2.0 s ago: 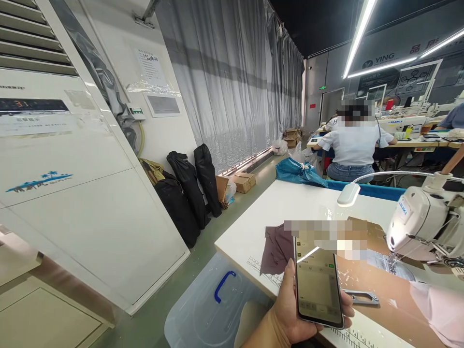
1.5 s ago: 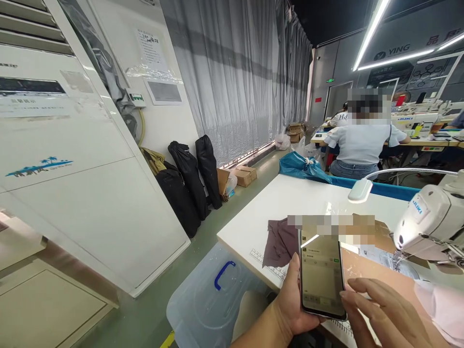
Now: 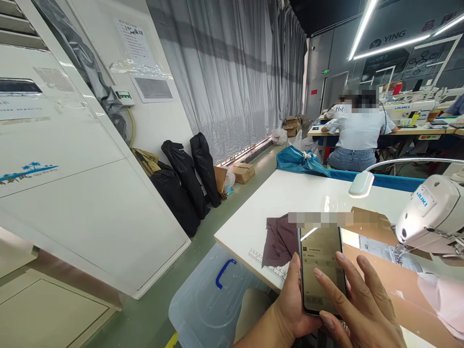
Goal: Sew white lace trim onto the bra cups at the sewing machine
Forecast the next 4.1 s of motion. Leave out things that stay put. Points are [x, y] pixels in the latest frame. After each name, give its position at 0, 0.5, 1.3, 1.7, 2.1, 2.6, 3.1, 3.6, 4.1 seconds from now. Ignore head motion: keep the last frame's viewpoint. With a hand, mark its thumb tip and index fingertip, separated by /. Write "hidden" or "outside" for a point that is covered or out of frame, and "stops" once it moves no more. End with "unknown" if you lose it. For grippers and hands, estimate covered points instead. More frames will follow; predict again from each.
left hand: [294, 252]/[335, 254] [295, 253]/[336, 255] [294, 251]/[336, 256] [295, 251]/[338, 257] [296, 251]/[338, 256] [294, 251]/[339, 259] [294, 251]/[341, 262] [301, 253]/[340, 256] [298, 253]/[339, 257]
right hand: [327, 307]/[321, 277] [323, 302]/[317, 274] [326, 307]/[318, 282] [325, 311]/[320, 288] [325, 312]/[321, 290] [336, 307]/[329, 290] [344, 304]/[338, 301] [328, 301]/[327, 272] [326, 302]/[324, 273]

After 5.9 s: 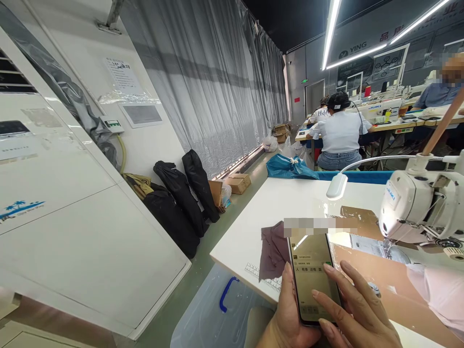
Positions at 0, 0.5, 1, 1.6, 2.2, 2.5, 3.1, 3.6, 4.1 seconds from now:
right hand: [324, 318]/[317, 300] [323, 318]/[316, 298] [323, 317]/[316, 298] [324, 317]/[314, 296] [316, 318]/[309, 293] [318, 316]/[310, 294] [325, 309]/[316, 289] [334, 316]/[324, 305] [331, 312]/[324, 305]

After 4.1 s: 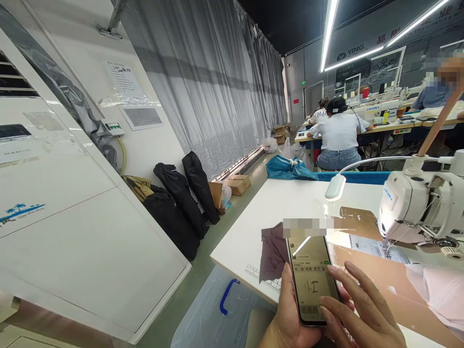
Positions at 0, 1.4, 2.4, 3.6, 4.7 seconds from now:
right hand: [331, 312]/[324, 305] [327, 309]/[319, 285] [315, 313]/[306, 282] [330, 306]/[325, 286] [346, 302]/[335, 282]

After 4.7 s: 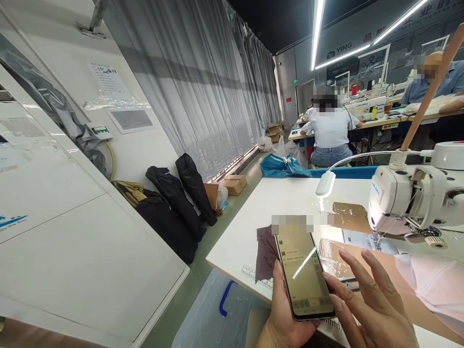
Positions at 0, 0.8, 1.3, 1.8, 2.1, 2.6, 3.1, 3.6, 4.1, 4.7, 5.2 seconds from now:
right hand: [338, 298]/[328, 278] [334, 298]/[325, 280] [335, 298]/[326, 278] [332, 297]/[324, 277] [330, 297]/[324, 279] [327, 311]/[318, 298] [322, 313]/[313, 297] [311, 309]/[305, 279] [317, 308]/[311, 284] [319, 308]/[311, 291] [316, 309]/[309, 291]

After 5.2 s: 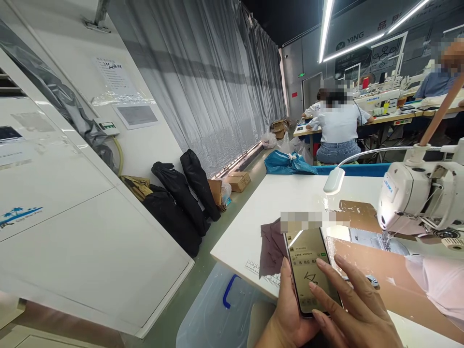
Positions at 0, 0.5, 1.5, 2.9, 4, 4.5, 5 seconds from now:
right hand: [321, 306]/[314, 288] [330, 308]/[320, 293] [319, 300]/[314, 271] [331, 306]/[324, 297] [318, 304]/[313, 276] [319, 306]/[312, 284] [322, 306]/[314, 288]

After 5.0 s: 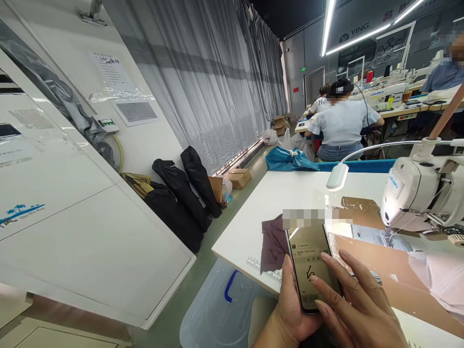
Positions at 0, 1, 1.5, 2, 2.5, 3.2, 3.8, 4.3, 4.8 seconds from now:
right hand: [323, 302]/[315, 285] [334, 301]/[325, 286] [328, 297]/[321, 274] [328, 296]/[320, 274] [328, 298]/[319, 276] [324, 292]/[317, 270] [327, 301]/[319, 283] [329, 304]/[321, 289] [330, 304]/[320, 289]

